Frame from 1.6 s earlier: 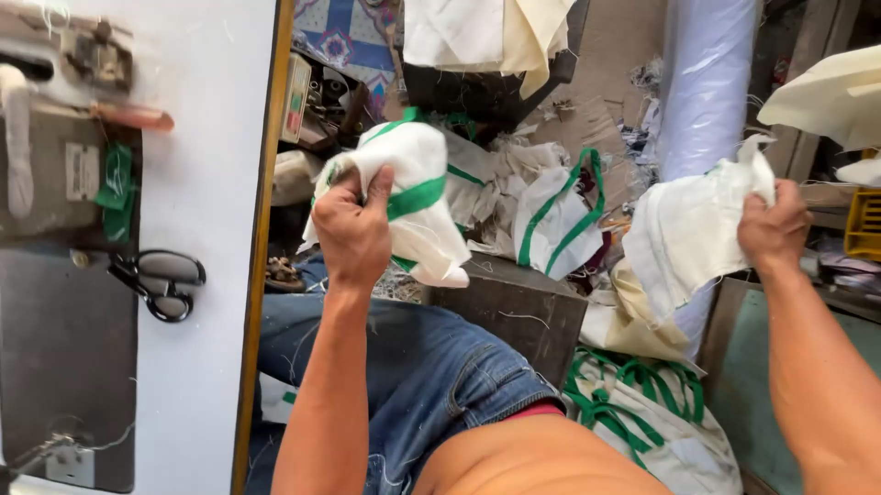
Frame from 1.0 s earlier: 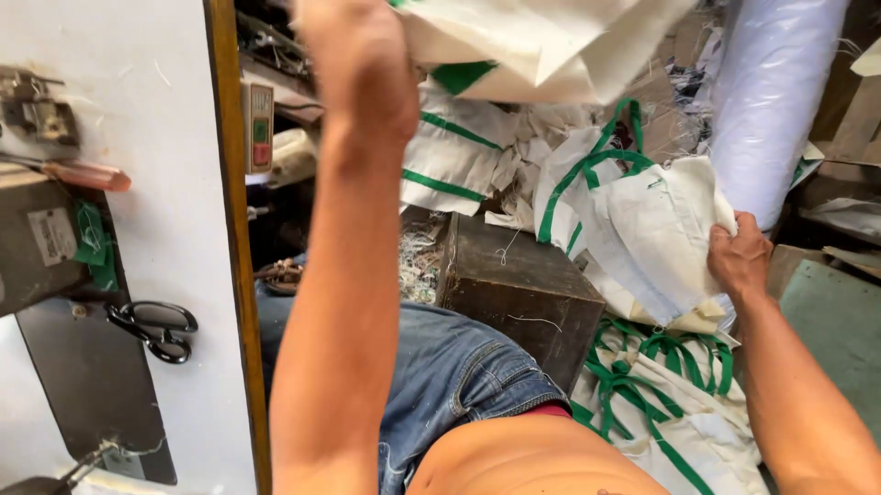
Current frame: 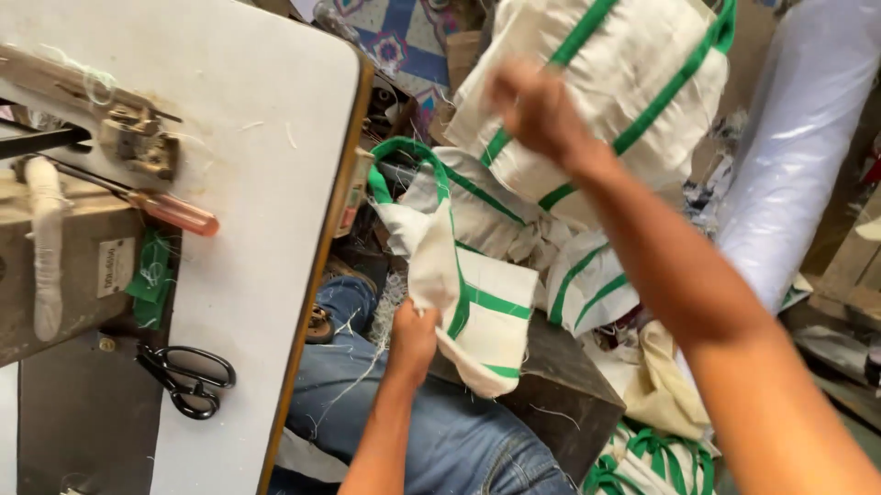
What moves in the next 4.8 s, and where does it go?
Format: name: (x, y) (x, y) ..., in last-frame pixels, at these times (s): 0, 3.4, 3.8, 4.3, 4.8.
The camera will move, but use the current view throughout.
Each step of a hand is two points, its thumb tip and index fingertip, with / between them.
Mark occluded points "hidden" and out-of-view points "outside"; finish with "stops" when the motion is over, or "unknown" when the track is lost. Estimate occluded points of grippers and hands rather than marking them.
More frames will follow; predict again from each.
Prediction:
crumpled white bag panel with green strap: (461, 296) outside stops
flat white bag panel with green handle: (606, 89) outside outside outside outside
left hand: (439, 318)/(439, 304) outside outside outside outside
right hand: (493, 112)/(491, 104) outside outside outside outside

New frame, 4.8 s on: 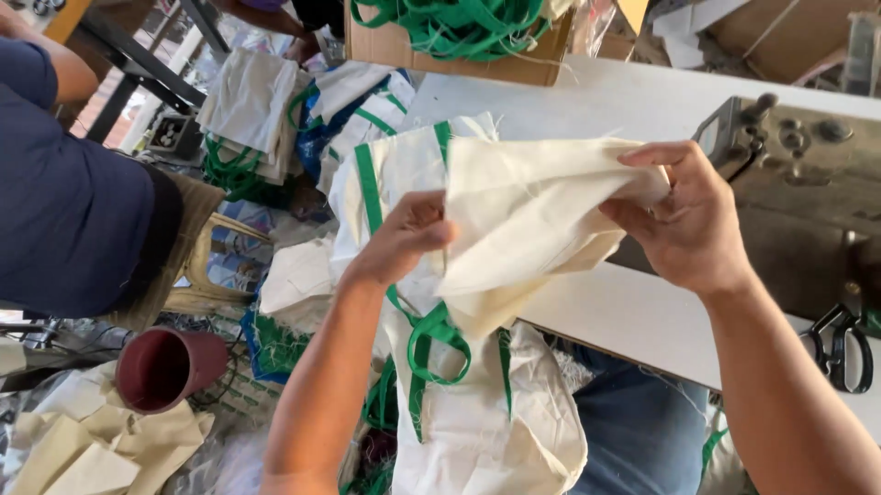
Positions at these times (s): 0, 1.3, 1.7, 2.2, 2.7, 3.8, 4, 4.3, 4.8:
cream fabric panel: (530, 220) (795, 401) (682, 363) (644, 330) (677, 431) (634, 311) (636, 313) (627, 313) (628, 313)
left hand: (451, 226)/(484, 216) (608, 325)/(572, 337) (549, 283)/(544, 276) (522, 250)/(511, 244) (500, 343)/(493, 340) (528, 244)/(509, 222) (530, 266)/(513, 250) (537, 336)/(501, 307) (559, 325)/(567, 317)
right hand: (608, 205)/(632, 164) outside (880, 343)/outside (848, 324)/(857, 329) outside (619, 304)/(628, 259) (569, 270)/(565, 238) (559, 272)/(561, 236) (570, 261)/(566, 237)

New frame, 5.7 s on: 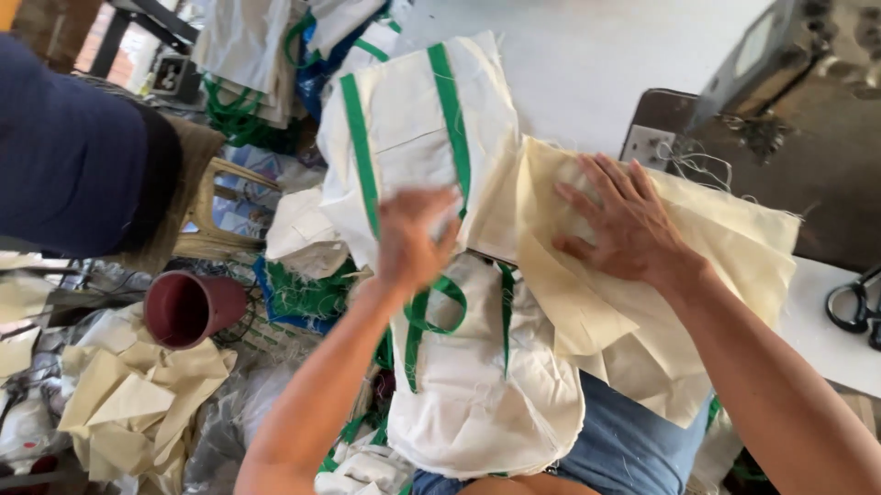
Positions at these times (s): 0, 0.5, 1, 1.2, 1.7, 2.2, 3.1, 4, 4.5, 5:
flat white bag panel with green handle: (410, 144) (409, 142) (354, 161) (583, 282) (612, 277) (617, 279) (404, 253) outside (500, 206) (521, 201)
cream fabric panel: (647, 275) (672, 257) (672, 257) (672, 241) (671, 203) (671, 168) outside outside (595, 226) (617, 215)
left hand: (449, 221)/(451, 198) (345, 135)/(327, 135) unknown
right hand: (557, 241)/(559, 184) (490, 107)/(514, 109) (572, 283)/(602, 308) (814, 402)/(826, 416) (794, 255)/(822, 248) (754, 238)/(784, 230) outside (135, 464)/(180, 471) (564, 311)/(583, 335) (580, 319)/(615, 240)

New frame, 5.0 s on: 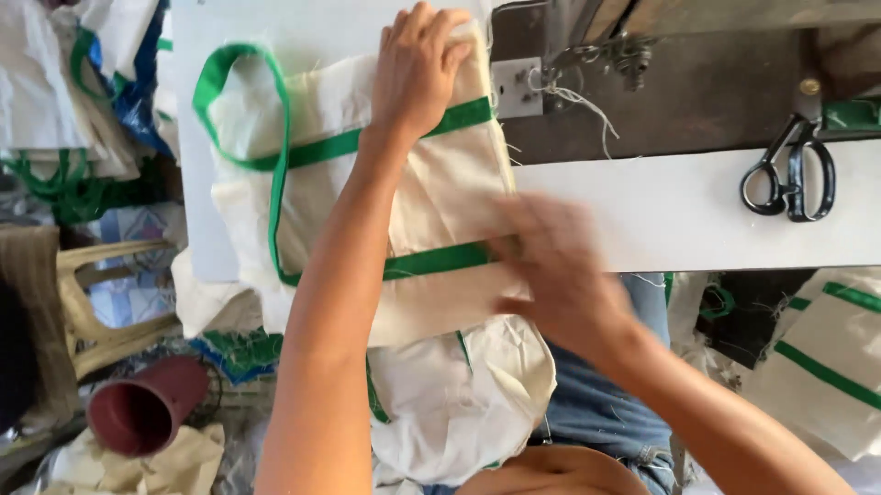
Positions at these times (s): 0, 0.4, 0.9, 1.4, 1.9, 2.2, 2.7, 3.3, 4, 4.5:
flat white bag panel with green handle: (399, 199) (404, 202) (388, 205) (361, 186) (352, 180) (425, 196) (526, 220) (553, 222) (555, 219) (557, 216)
cream fabric panel: (504, 172) (510, 171) (473, 119) (468, 122) (467, 111) (475, 330) (396, 161) (417, 165) (427, 153) (720, 208)
left hand: (462, 44)/(464, 22) (436, 37)/(437, 21) (311, 24)/(300, 25) (405, 144)/(349, 89) (421, 149)/(359, 91) (492, 201)/(485, 110) (561, 229)/(536, 140) (594, 229)/(562, 143) (596, 233)/(569, 144) (439, 135)/(405, 92)
right hand: (505, 311)/(505, 221) (488, 349)/(503, 246) outside/(561, 464) unknown

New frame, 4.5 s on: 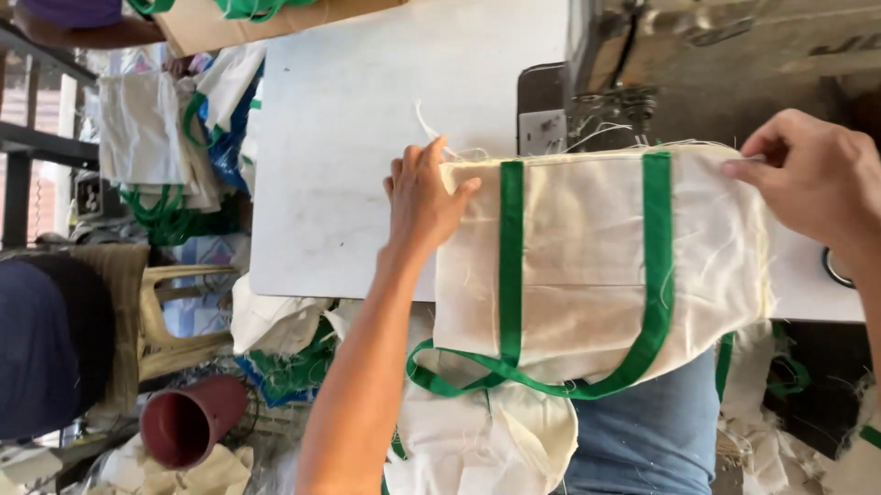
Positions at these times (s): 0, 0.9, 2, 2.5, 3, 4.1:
flat white bag panel with green handle: (585, 261) (587, 269) (591, 339) (522, 324) (507, 262) (509, 237)
cream fabric panel: (754, 261) (674, 380) (737, 488) (689, 352) (665, 282) (615, 345)
left hand: (474, 181)/(446, 144) (422, 196)/(416, 183) (292, 237)/(269, 210) (364, 230)/(360, 213) (464, 189)/(463, 164) (578, 206)/(580, 164)
right hand: (723, 164)/(752, 153) (828, 165)/(849, 158) outside (724, 210)/(720, 211) (656, 163)/(650, 163) (623, 157)/(631, 135)

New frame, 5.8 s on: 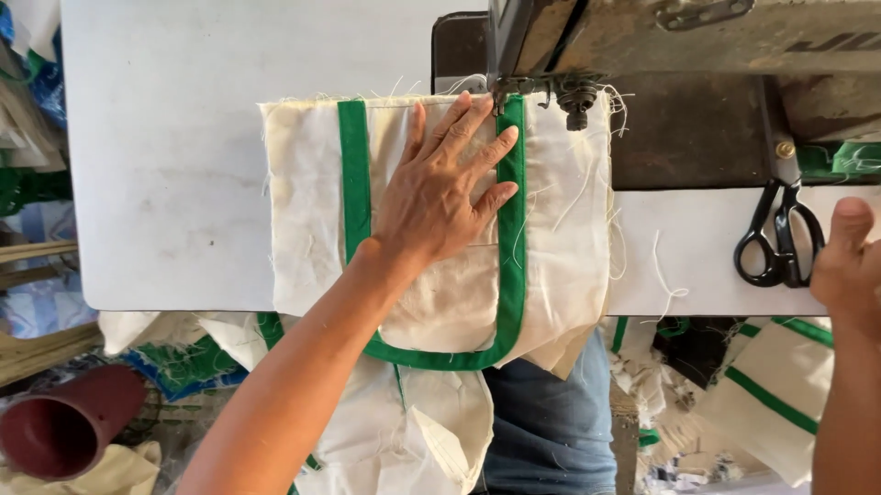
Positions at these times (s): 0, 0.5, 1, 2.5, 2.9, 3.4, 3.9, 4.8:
flat white bag panel with green handle: (434, 227) (439, 224) (437, 221) (497, 253) (465, 243) (440, 230) (436, 225) (438, 221)
cream fabric panel: (562, 352) (570, 349) (571, 351) (612, 357) (588, 367) (582, 355) (590, 356) (597, 358)
left hand: (515, 184)/(514, 131) (517, 186)/(519, 136) (516, 176)/(518, 125) (528, 242)/(529, 176) (509, 229)/(518, 175) (496, 227)/(510, 205) (495, 229)/(508, 212) (483, 248)/(502, 234)

